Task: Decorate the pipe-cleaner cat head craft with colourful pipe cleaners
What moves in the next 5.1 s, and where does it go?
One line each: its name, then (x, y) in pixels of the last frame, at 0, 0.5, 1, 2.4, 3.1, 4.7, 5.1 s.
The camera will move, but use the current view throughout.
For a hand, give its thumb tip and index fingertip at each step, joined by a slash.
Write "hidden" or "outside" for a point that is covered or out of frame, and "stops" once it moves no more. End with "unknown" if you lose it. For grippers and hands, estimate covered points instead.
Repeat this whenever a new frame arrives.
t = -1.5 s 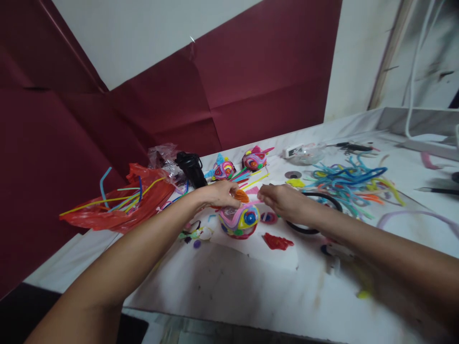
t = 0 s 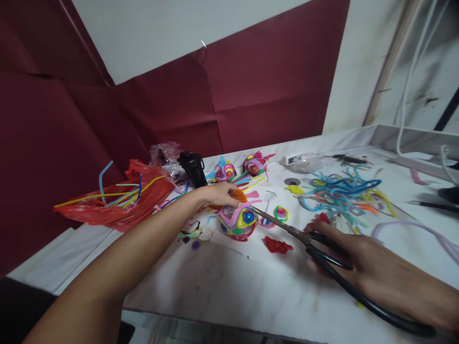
large black-handled scissors: (330, 256) (321, 255) (312, 252) (312, 255) (309, 255) hidden (309, 212)
right hand: (309, 252)/(307, 244) (305, 251)/(297, 237) (302, 248)/(292, 238) (295, 254)/(297, 248) (294, 247)/(296, 252) unknown

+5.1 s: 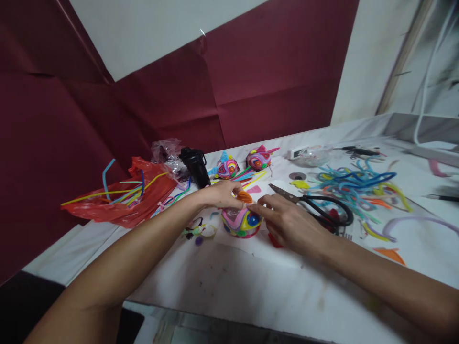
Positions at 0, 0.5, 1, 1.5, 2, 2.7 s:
left hand: (244, 207)/(241, 200) (243, 206)/(241, 199) (246, 206)/(241, 200) (245, 208)/(242, 196) (243, 214)/(245, 201) (245, 217)/(245, 205)
right hand: (267, 218)/(247, 210) (268, 217)/(247, 209) (256, 224)/(252, 203) (252, 228)/(251, 208) (255, 232)/(249, 206) (256, 234)/(248, 208)

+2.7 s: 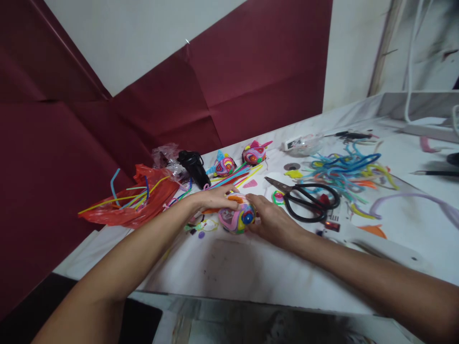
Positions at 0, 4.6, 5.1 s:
colourful pipe-cleaner cat head with orange ears: (237, 216) (262, 207) (262, 207)
white hot glue gun: (380, 248) (415, 251) (398, 250)
left hand: (239, 209)/(240, 198) (285, 221)/(281, 186) (284, 213)/(285, 224)
right hand: (250, 224)/(243, 201) (406, 266)/(360, 276) unknown

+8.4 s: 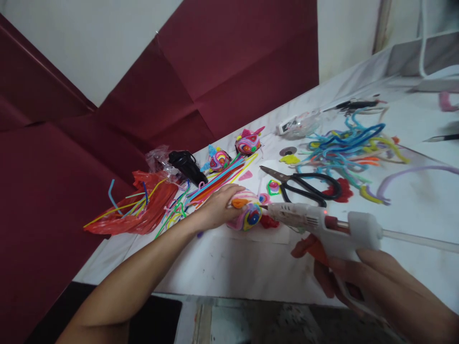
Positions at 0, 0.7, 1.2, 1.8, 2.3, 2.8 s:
colourful pipe-cleaner cat head with orange ears: (245, 211) (244, 211) (242, 211) (241, 211) (239, 215) (237, 217)
white hot glue gun: (334, 232) hidden hidden (322, 229) (356, 242) (365, 249)
left hand: (247, 208)/(249, 192) (243, 206)/(244, 194) (242, 206)/(242, 193) (241, 205)/(243, 194) (240, 214)/(246, 193) (236, 229)/(248, 190)

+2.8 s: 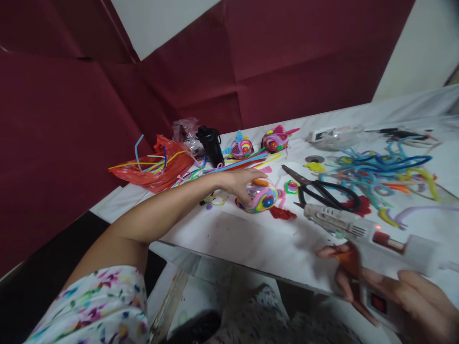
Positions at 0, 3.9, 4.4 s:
right hand: (356, 266)/(356, 296) (288, 202)/(267, 194) (278, 197)/(264, 191)

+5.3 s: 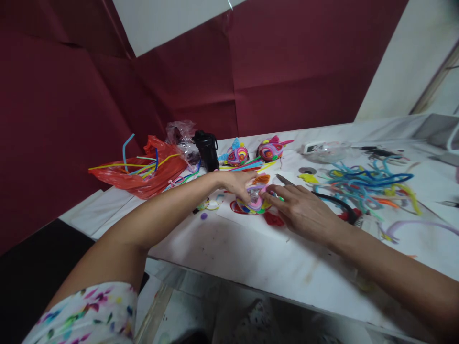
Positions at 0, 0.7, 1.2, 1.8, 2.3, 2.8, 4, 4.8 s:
colourful pipe-cleaner cat head with orange ears: (253, 199) (253, 198) (253, 197) (253, 199) (256, 197) (255, 196) (256, 190) (253, 188)
left hand: (249, 205)/(262, 182) (251, 203)/(262, 184) (251, 203)/(262, 183) (248, 204)/(263, 181) (247, 201)/(262, 183) (247, 200)/(261, 184) (248, 187)/(254, 182) (229, 168)/(218, 154)
right hand: (278, 204)/(260, 196) (278, 204)/(260, 195) (277, 204)/(260, 195) (278, 204)/(260, 194) (280, 204)/(260, 193) (279, 206)/(261, 194) (264, 183)/(261, 182) (263, 181)/(260, 178)

